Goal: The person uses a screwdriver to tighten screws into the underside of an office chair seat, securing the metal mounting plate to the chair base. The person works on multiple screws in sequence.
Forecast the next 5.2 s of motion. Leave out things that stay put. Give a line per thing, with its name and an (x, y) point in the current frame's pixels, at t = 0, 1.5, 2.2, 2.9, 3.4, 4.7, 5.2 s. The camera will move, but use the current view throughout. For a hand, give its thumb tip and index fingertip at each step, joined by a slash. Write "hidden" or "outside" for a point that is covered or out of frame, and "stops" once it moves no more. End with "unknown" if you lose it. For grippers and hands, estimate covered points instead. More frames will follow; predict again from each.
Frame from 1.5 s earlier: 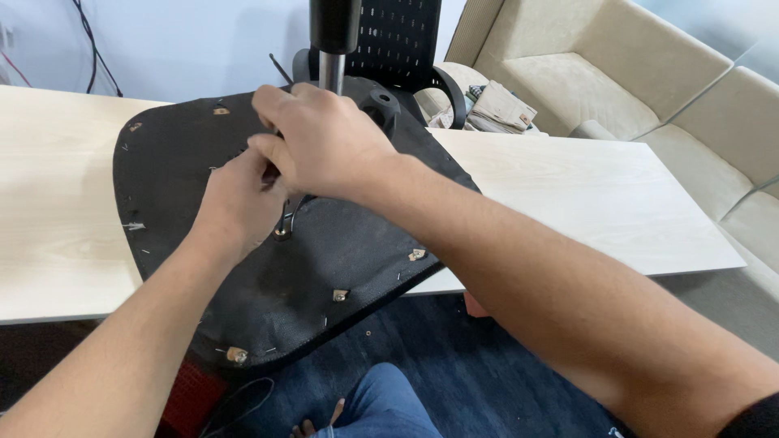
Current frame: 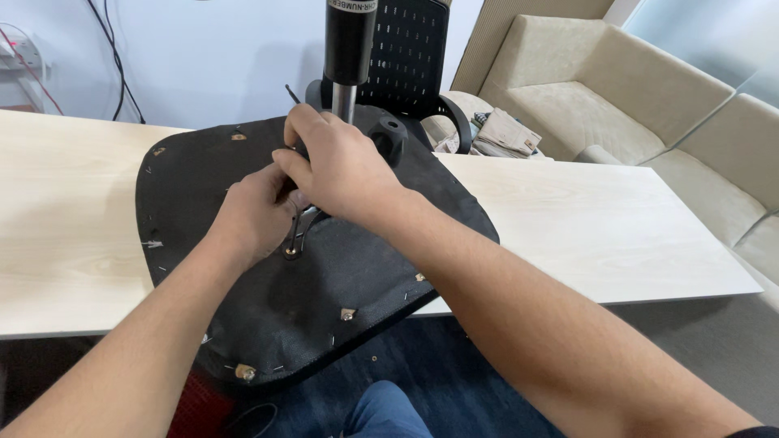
silver mounting screw: (292, 252) (291, 253) (290, 255) (286, 262) (287, 258) (277, 242) (275, 259)
left hand: (305, 193)/(303, 188) (309, 192)/(294, 183) (306, 193)/(294, 188) (310, 195)/(300, 191) (283, 192)/(287, 189) (302, 209)/(315, 203) (301, 216)/(302, 206)
right hand: (284, 158)/(301, 141) (290, 168)/(272, 141) (284, 167)/(276, 139) (280, 165)/(298, 143) (263, 175)/(271, 142) (285, 182)/(291, 143) (286, 176)/(284, 128)

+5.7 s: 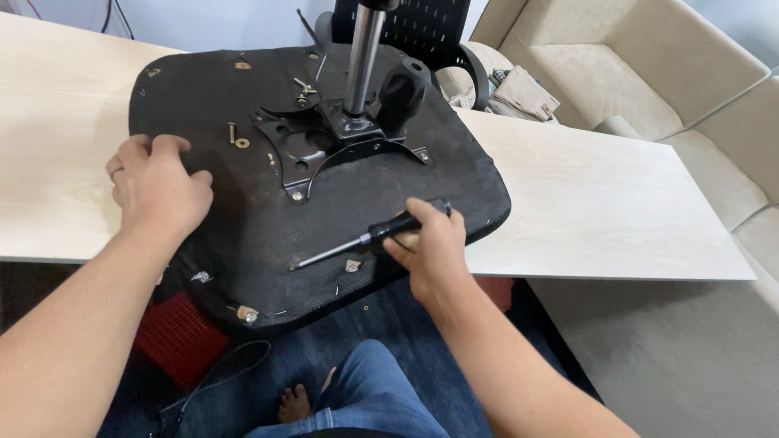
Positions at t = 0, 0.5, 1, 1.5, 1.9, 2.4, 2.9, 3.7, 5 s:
black-handled screwdriver: (371, 236) (371, 244) (391, 226) (393, 221) (376, 258) (380, 256) (406, 239) (404, 228) (399, 210)
left hand: (203, 180)/(180, 146) (202, 189)/(159, 154) (217, 210)/(160, 176) (221, 200)/(163, 168) (195, 171)/(116, 125) (176, 174)/(94, 160) (184, 205)/(109, 203) (279, 186)/(231, 151) (263, 172)/(249, 144)
right hand: (412, 199)/(419, 204) (413, 214)/(411, 222) (429, 197)/(429, 207) (437, 198)/(427, 212) (412, 218)/(410, 232) (411, 215)/(411, 230) (427, 198)/(424, 212) (425, 179)/(429, 187) (409, 162)/(414, 171)

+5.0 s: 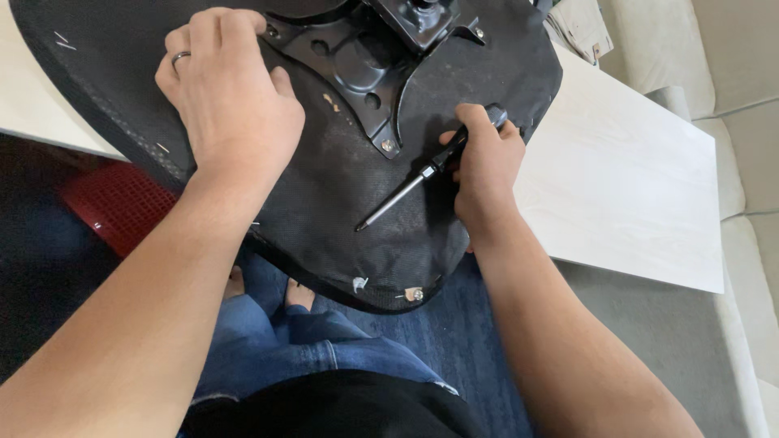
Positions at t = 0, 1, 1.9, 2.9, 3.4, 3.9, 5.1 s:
black-handled screwdriver: (433, 167) (419, 161) (309, 93) (383, 211) (370, 195) stops
long metal screw: (255, 84) (255, 84) hidden (324, 89) (325, 91) (328, 88) hidden
brass washer: hidden (275, 61) (295, 69) (308, 80) hidden hidden hidden
left hand: (270, 77)/(255, 32) (280, 72)/(286, 56) (274, 88)/(276, 73) (283, 77)/(281, 76) (290, 86)/(292, 87) (297, 80)/(304, 86) (305, 94)/(309, 86)
right hand: (464, 108)/(464, 120) (469, 108)/(468, 120) (290, 110)/(307, 90) (308, 109)/(318, 108) (302, 97)/(319, 101) (303, 94)/(319, 99) (303, 73)/(309, 111)

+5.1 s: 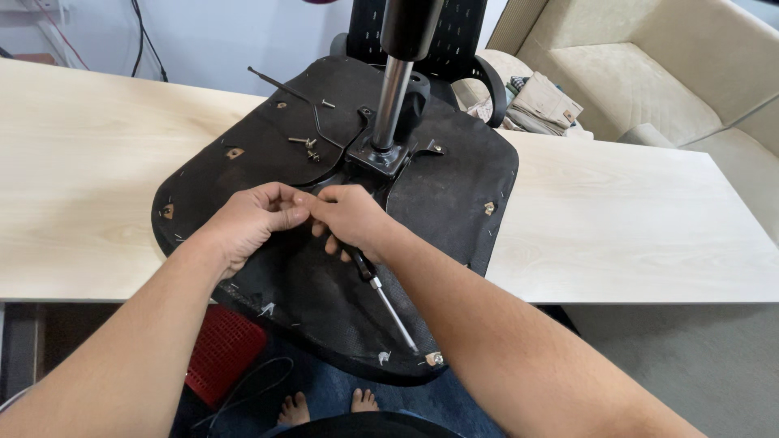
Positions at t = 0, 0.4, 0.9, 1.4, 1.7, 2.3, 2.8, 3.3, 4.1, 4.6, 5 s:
black-handled screwdriver: (369, 273) (377, 278) (382, 280) (390, 281) (389, 281) (391, 279) (391, 280) (392, 282) (353, 152) (341, 143) (333, 140)
long metal screw: hidden hidden (301, 186) (280, 186) (290, 191) (287, 192) (285, 193) (293, 198) (295, 194) (292, 185) hidden
brass washer: hidden hidden (302, 184) (281, 184) (290, 190) hidden hidden hidden hidden hidden hidden
left hand: (307, 211)/(309, 205) (307, 204)/(310, 205) (296, 186)/(297, 185) (272, 182)/(278, 185) (284, 189)/(288, 190) (310, 196)/(301, 197) (277, 178)/(275, 186) (295, 184)/(290, 187) (298, 193)/(306, 185) stops
right hand: (301, 199)/(311, 221) (310, 189)/(319, 231) (330, 188)/(332, 227) (351, 182)/(347, 221) (351, 180)/(346, 220) (350, 180)/(346, 219) (348, 182)/(345, 221) (348, 185)/(346, 223) (374, 116)/(406, 92) (351, 107)/(382, 80) (333, 109)/(356, 82)

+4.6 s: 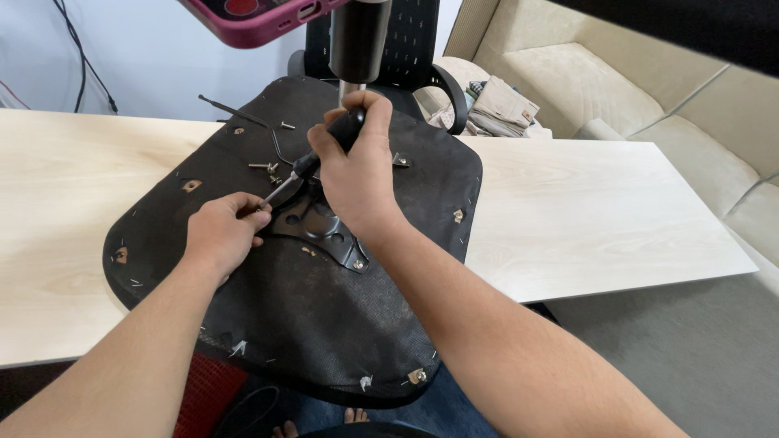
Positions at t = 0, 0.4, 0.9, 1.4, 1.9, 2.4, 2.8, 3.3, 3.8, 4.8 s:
black-handled screwdriver: (304, 167) (295, 166) (270, 169) (254, 169) (258, 194) (255, 165) (258, 191) (268, 183) (268, 175) (256, 171)
left hand: (266, 215)/(267, 211) (266, 217)/(271, 212) (269, 217)/(269, 211) (266, 217)/(263, 211) (264, 219)/(257, 214) (257, 216)/(259, 207) (266, 214)/(249, 213) (259, 216)/(263, 207) (266, 212)/(261, 207) (267, 217)/(253, 208)
right hand: (310, 130)/(340, 100) (292, 134)/(312, 105) (276, 162)/(261, 120) (252, 151)/(238, 113) (245, 154)/(229, 99) (250, 144)/(230, 103) (247, 145)/(234, 86) (249, 137)/(270, 100) (273, 154)/(286, 112) (252, 140)/(259, 99)

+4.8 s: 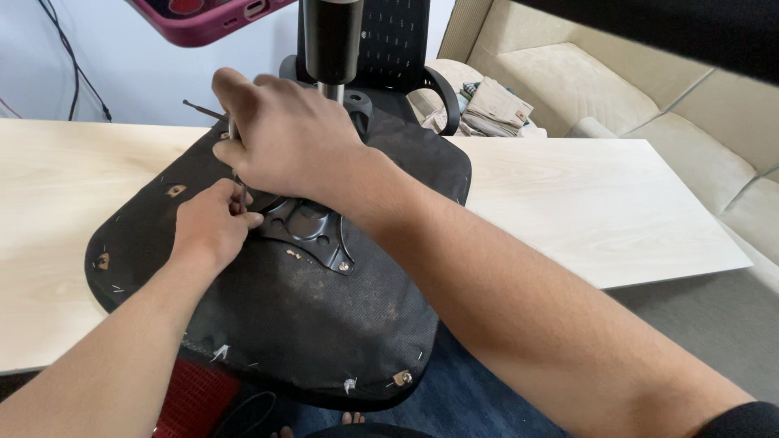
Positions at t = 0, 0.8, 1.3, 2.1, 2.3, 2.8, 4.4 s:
black-handled screwdriver: (237, 174) (246, 169) (247, 169) (247, 181) (250, 192) (245, 202) hidden
left hand: (256, 221)/(241, 212) (246, 218)/(250, 205) (247, 216)/(236, 204) (244, 217)/(248, 207) (244, 215)/(246, 203) (241, 214)/(240, 207) (251, 209)/(235, 192)
right hand: (232, 143)/(238, 102) (249, 150)/(242, 120) (254, 147)/(235, 116) (238, 156)/(243, 116) (248, 158)/(250, 115) (230, 153)/(231, 120) (239, 187)/(245, 189)

